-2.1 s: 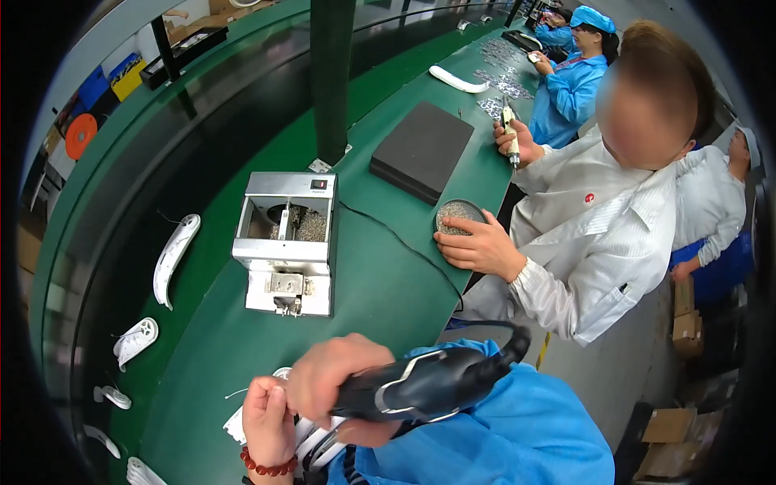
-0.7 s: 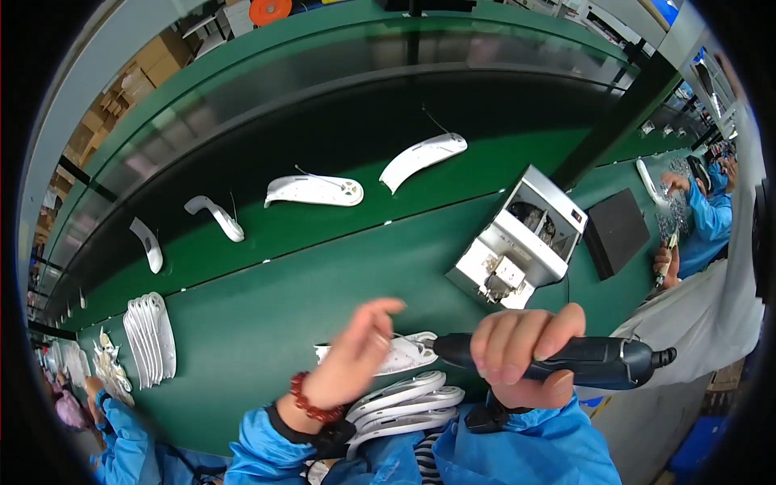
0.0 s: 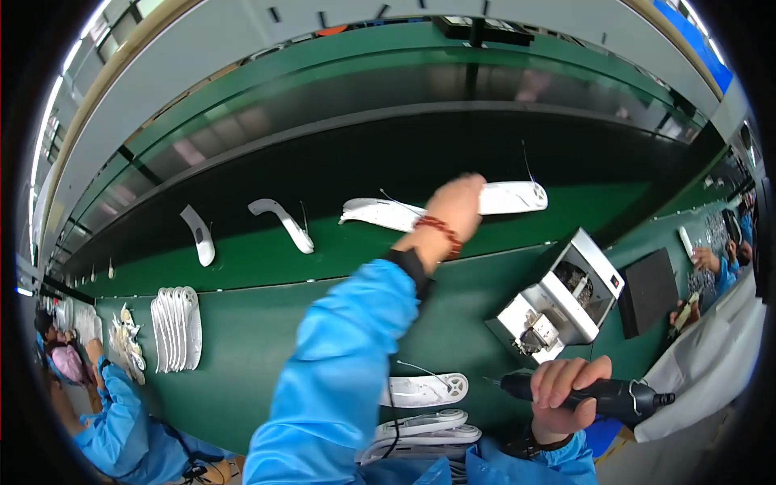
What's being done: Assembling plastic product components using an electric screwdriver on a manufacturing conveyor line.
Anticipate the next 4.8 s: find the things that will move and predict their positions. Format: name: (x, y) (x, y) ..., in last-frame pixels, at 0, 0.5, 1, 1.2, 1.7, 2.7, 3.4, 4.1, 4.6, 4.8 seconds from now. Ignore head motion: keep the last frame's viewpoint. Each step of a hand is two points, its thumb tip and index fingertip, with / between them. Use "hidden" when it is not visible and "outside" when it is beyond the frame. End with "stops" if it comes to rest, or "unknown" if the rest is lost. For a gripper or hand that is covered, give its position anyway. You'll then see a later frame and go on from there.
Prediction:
black electric screwdriver: (588, 396) (566, 409) (561, 406) (557, 398) (556, 419) (556, 399) (557, 398) (539, 404) (523, 415) (522, 411)
white curved plastic shell: (503, 196) (419, 230) (298, 297) (285, 346) (288, 357) stops
white curved plastic shell: (382, 213) (412, 243) (294, 285) (280, 328) stops
white curved plastic shell: (285, 223) (285, 223) (285, 223) (285, 223) (307, 258) hidden hidden (276, 388) stops
left hand: (472, 207)/(477, 189) (391, 240)/(387, 210) (273, 322)/(255, 289) (262, 364)/(244, 333) (308, 236)/(315, 232) unknown
right hand: (592, 406)/(583, 382) (564, 422)/(557, 392) (551, 417)/(543, 392) (543, 410)/(534, 387) (542, 431)/(539, 402) (511, 412)/(509, 409) (514, 411)/(513, 405) (531, 419)/(525, 388) (507, 428)/(508, 398) (512, 425)/(510, 397)

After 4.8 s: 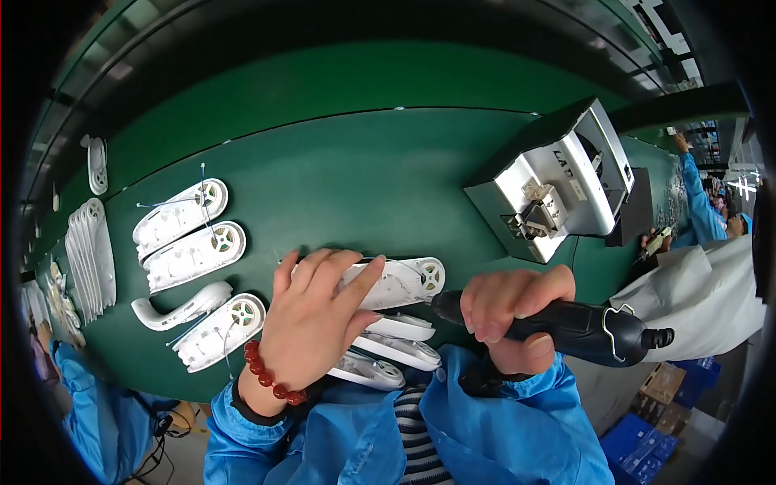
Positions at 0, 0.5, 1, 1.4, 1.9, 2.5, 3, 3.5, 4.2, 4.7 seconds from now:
black electric screwdriver: (555, 326) (558, 321) (552, 345) (561, 359) (648, 308) (649, 256) (625, 269) (569, 256) (564, 246) (657, 272)
white curved plastic shell: (376, 283) (378, 281) (381, 279) (386, 281) (390, 97) outside stops
white curved plastic shell: (398, 325) (398, 325) (398, 325) (398, 325) (398, 325) (389, 309) (386, 278) (384, 279) (390, 283) (380, 286)
left hand: (366, 320)/(377, 264) (364, 321)/(377, 261) (364, 317)/(377, 259) (366, 310)/(375, 251) (330, 198)/(354, 106) (352, 335)/(353, 316) (344, 285)/(354, 259) (348, 273)/(356, 264) (341, 283)/(352, 272) (329, 287)/(340, 276)
right hand: (545, 349)/(530, 302) (537, 349)/(532, 301) (510, 367)/(513, 324) (513, 389)/(522, 345) (652, 307)/(646, 271) (635, 233)/(632, 216) (614, 260)/(603, 233) (548, 255)/(532, 226) (516, 257)/(515, 230) (663, 272)/(650, 238)

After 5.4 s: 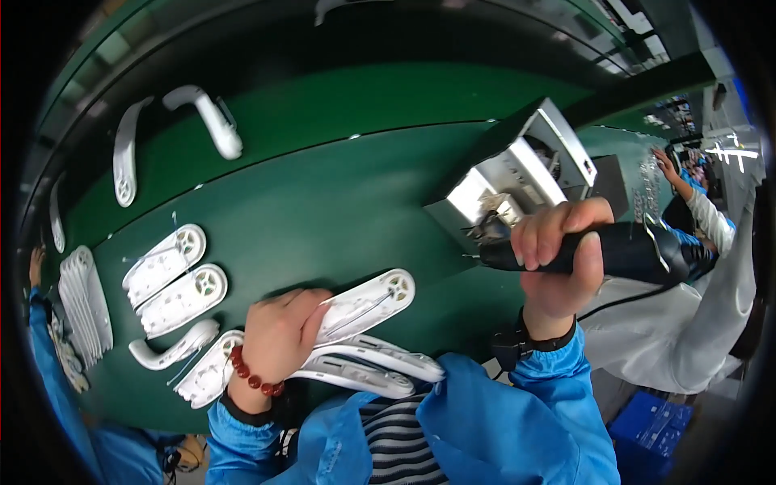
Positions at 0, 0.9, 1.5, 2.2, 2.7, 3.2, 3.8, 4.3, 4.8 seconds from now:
black electric screwdriver: (580, 252) (512, 331) (616, 261) (607, 263) (606, 265) (610, 241) (585, 237) (488, 309) (494, 320)
right hand: (595, 246)/(576, 222) (474, 358)/(473, 318) (633, 265)/(611, 227) (590, 259)/(582, 226) (603, 264)/(591, 225) (610, 232)/(592, 209) (585, 224)/(568, 209) (482, 332)/(460, 284) (423, 344)/(422, 299)

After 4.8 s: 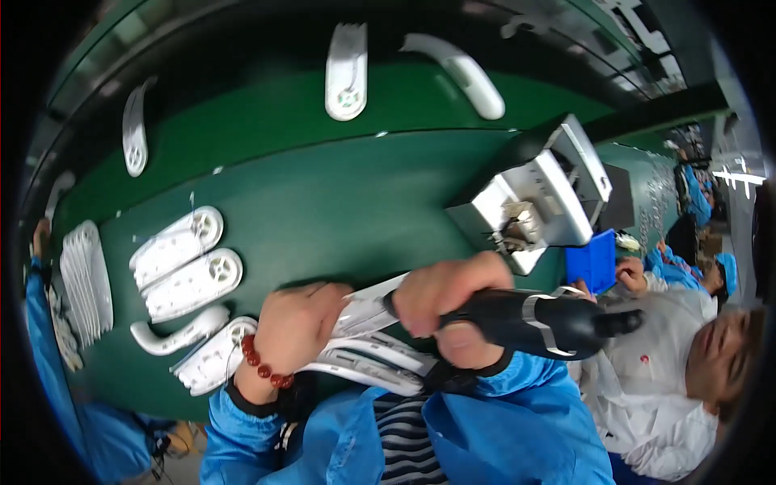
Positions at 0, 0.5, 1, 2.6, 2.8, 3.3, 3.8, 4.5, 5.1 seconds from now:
black electric screwdriver: (515, 320) (494, 426) (602, 192) (544, 338) (514, 381) (508, 366) (479, 381) (508, 290) (554, 280)
silver screw feeder box: (533, 196) (533, 196) (533, 196) (533, 196) (533, 196) (533, 196) (533, 196) (533, 196) (481, 166)
white curved plastic shell: (347, 75) (347, 75) (347, 75) (364, 186) (349, 219) stops
white curved plastic shell: (135, 131) (135, 131) (135, 131) (135, 131) (228, 66) (180, 168) (179, 266) hidden hidden
left hand: (342, 304)/(344, 295) (330, 301)/(331, 296) (299, 330)/(307, 299) (368, 212)/(368, 159) (231, 93)/(254, 73) (193, 195)/(171, 163) (185, 267)/(176, 245) (398, 219)/(419, 172) (444, 123)/(451, 137)
right hand: (450, 341)/(448, 298) (433, 423)/(445, 407) (591, 199)/(610, 177) (532, 380)/(500, 373) (496, 425)/(466, 407) (490, 408)/(478, 392) (466, 417)/(445, 392) (503, 295)/(531, 270) (523, 207)/(518, 194)

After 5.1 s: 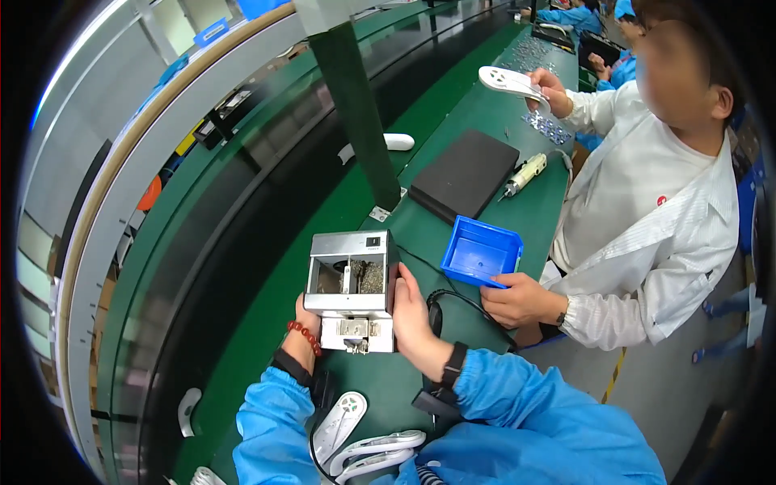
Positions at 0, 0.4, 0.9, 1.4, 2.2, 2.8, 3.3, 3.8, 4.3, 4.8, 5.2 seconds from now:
silver screw feeder box: (352, 289) (364, 288) (376, 281) (368, 283) (385, 264) (406, 254) (411, 248) (416, 245) (385, 255) (351, 277) (341, 294)
left hand: (314, 286)/(328, 285) (314, 258)/(333, 259) (331, 234)/(334, 237) unknown
right hand: (398, 283)/(399, 270) (408, 286)/(389, 275) (388, 292)/(374, 286) (383, 302)/(362, 298) (461, 251)/(445, 257) (460, 263)/(451, 272) (458, 271)/(457, 282) (458, 258)/(454, 269) (390, 284)/(367, 289) (401, 279)/(379, 268) (389, 273)/(379, 266)

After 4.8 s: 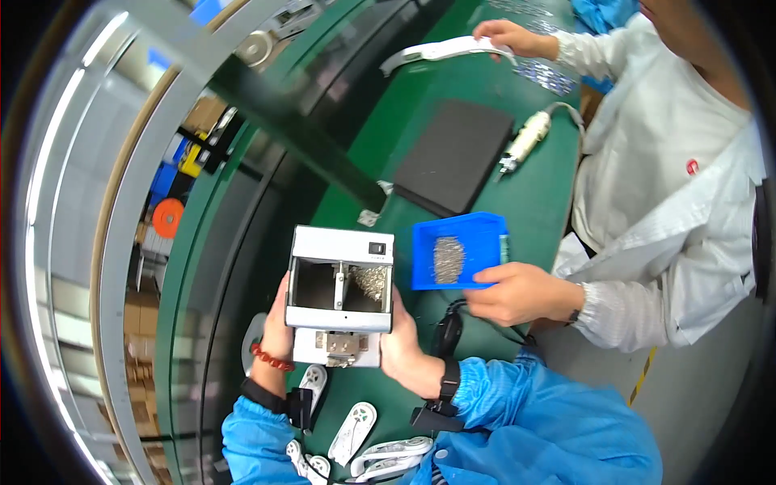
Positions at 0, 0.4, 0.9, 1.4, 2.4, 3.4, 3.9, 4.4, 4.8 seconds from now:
black electric screwdriver: (447, 335) (447, 335) (447, 335) (447, 335) (447, 335) (440, 374) (370, 442) (360, 441) (326, 424)
silver screw feeder box: (341, 295) (336, 311) (314, 296) (359, 320) stops
white curved plastic shell: (252, 339) (252, 339) (252, 339) (252, 339) (283, 311) (276, 362) (325, 404) (329, 405) (334, 404)
left hand: (282, 289)/(299, 273) (302, 308)/(321, 295) (283, 283)/(318, 274) (322, 303)/(362, 299) (293, 342)/(289, 343) (286, 390)/(270, 375) (331, 432)/(321, 418) (341, 428)/(323, 407) (335, 420)/(328, 408)
right hand: (395, 288)/(376, 276) (384, 282)/(379, 271) (352, 249)/(344, 265) (418, 281)/(406, 285) (399, 250)/(392, 225) (469, 298)/(466, 300) (404, 456)/(387, 435) (394, 447)/(387, 419) (392, 422)/(352, 406)

